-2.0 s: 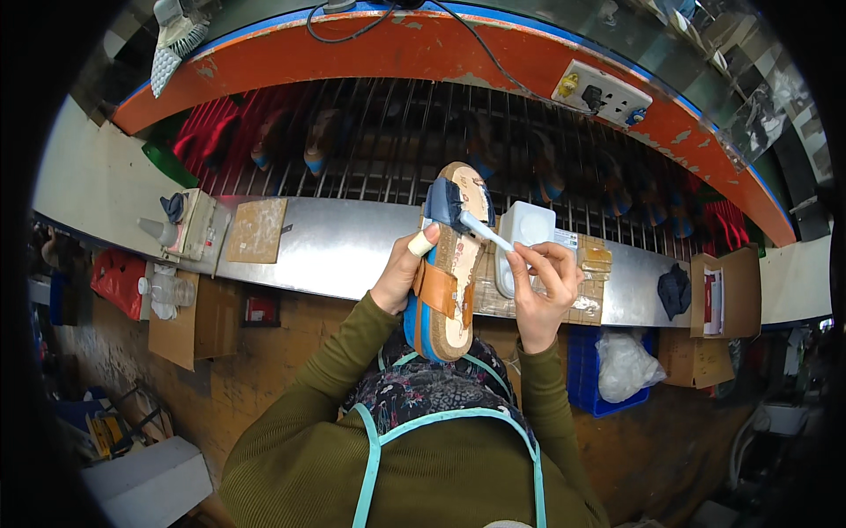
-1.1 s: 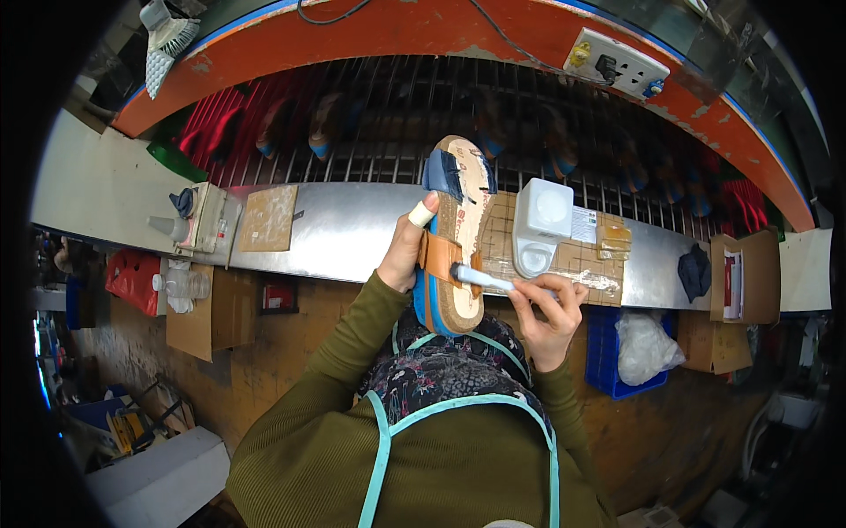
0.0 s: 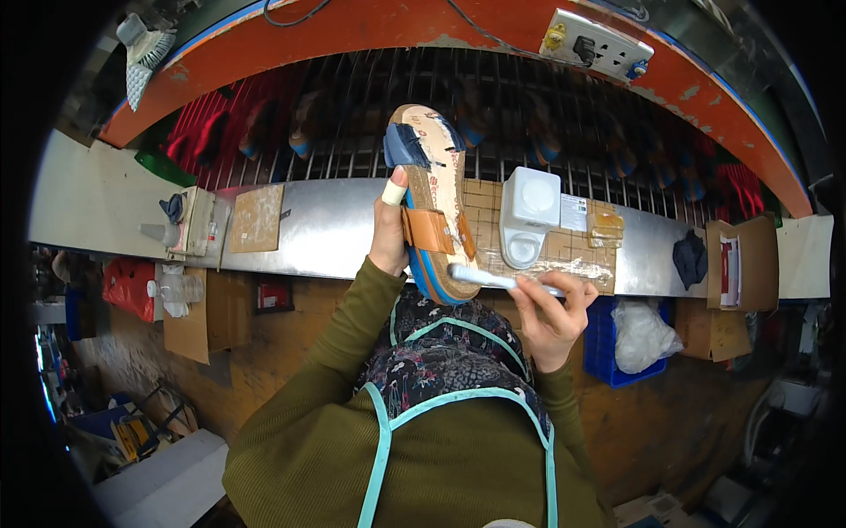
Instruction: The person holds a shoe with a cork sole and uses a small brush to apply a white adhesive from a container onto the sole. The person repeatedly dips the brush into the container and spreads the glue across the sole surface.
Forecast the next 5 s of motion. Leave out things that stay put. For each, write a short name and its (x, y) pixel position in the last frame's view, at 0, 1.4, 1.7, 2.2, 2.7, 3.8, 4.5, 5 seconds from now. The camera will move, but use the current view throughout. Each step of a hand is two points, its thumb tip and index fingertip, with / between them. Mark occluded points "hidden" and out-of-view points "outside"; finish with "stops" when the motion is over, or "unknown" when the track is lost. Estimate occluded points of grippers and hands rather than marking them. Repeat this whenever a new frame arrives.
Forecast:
small light-blue glue brush: (492, 280) (500, 279) (488, 245) (477, 279) (472, 129) (419, 203) (450, 184) (474, 169)
cork-soled sandal on blue last: (431, 206) (405, 197) (442, 221) (422, 216) (420, 208) (339, 152) (345, 113) (345, 113)
cork-soled sandal on blue last: (469, 114) (469, 114) (469, 114) (469, 114) (469, 114) (469, 114) (466, 110) (482, 138)
left hand: (394, 168)/(432, 171) (360, 183)/(411, 163) (412, 189)/(450, 194) (403, 186)/(439, 192) (399, 192)/(434, 194) (320, 162)/(344, 159) (324, 182)/(349, 183) (368, 192)/(409, 202)
right hand: (510, 293)/(521, 281) (514, 302)/(523, 292) (504, 265)/(514, 252) (496, 283)/(503, 271) (489, 147)/(496, 144) (433, 211)/(431, 219) (431, 130)/(449, 126) (434, 201)/(468, 200)

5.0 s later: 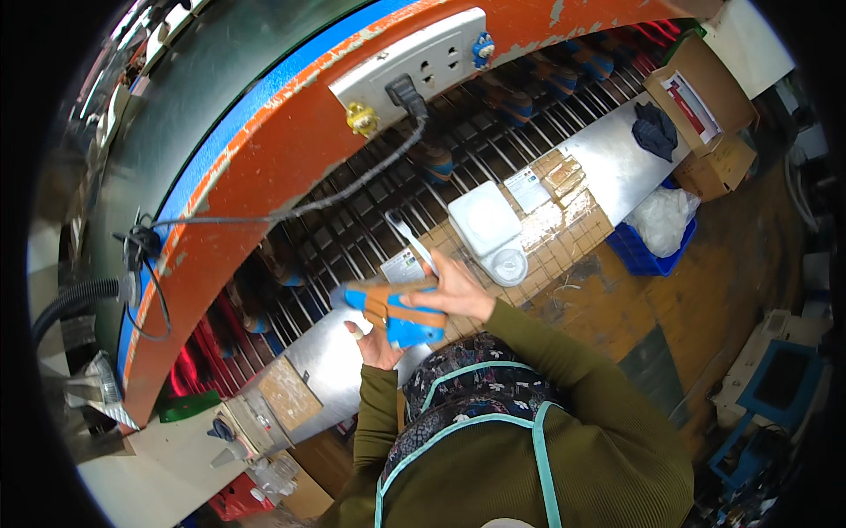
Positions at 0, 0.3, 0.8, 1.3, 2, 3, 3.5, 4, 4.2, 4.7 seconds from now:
small light-blue glue brush: (414, 242) (499, 284) (528, 266) (526, 263) (526, 259) (535, 278) (491, 255) (485, 306) (496, 337) (520, 366)
cork-soled sandal on blue last: (393, 310) (428, 358) (321, 433) (343, 501) (385, 510) (484, 410) (476, 426) (446, 460) (450, 472) (466, 474)
left hand: (349, 322)/(387, 293) (390, 370)/(407, 334) (325, 493)/(270, 427) outside/(243, 476) (413, 484)/(266, 437) (462, 316)/(423, 316) (475, 319)/(454, 328) (456, 342)/(437, 356) (455, 351)/(434, 366) (457, 350)/(436, 369)
right hand: (405, 302)/(430, 269) (509, 295)/(511, 291) (539, 270)/(542, 267) (538, 265)/(539, 262) (538, 259)/(540, 258) (552, 287)/(556, 272) (519, 272)/(523, 253) (515, 309)/(516, 295) (523, 328)/(524, 315) (547, 370)/(550, 356)

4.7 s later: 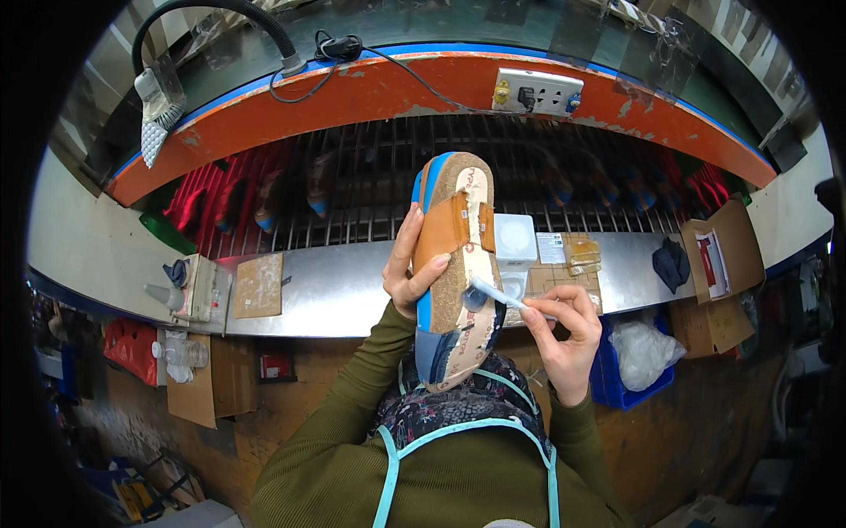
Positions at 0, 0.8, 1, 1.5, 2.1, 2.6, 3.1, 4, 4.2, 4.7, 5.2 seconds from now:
small light-blue glue brush: (502, 298) (508, 297) (505, 308) (490, 304) (479, 278) (481, 282) (468, 312) (498, 323) (503, 335) (523, 298) (525, 303)
cork-soled sandal on blue last: (456, 271) (465, 255) (467, 249) (448, 255) (432, 250) (441, 246) (440, 259) (452, 271) (443, 273) (382, 302) (359, 313)
left hand: (460, 269)/(446, 255) (474, 253)/(460, 234) (477, 247)/(461, 225) (456, 247)/(438, 214) (436, 243)/(422, 211) (433, 237)/(427, 206) (442, 248)/(428, 218) (487, 286)/(462, 228) (461, 281)/(452, 234) (303, 293)/(371, 238) (310, 286)/(384, 264)
right hand: (522, 312)/(529, 301) (520, 311)/(532, 297) (520, 314)/(532, 300) (503, 310)/(506, 299) (495, 289)/(501, 275) (497, 297)/(504, 283) (485, 317)/(494, 299) (502, 337)/(517, 321) (513, 334)/(523, 323) (531, 304)/(533, 305) (533, 304)/(533, 313)

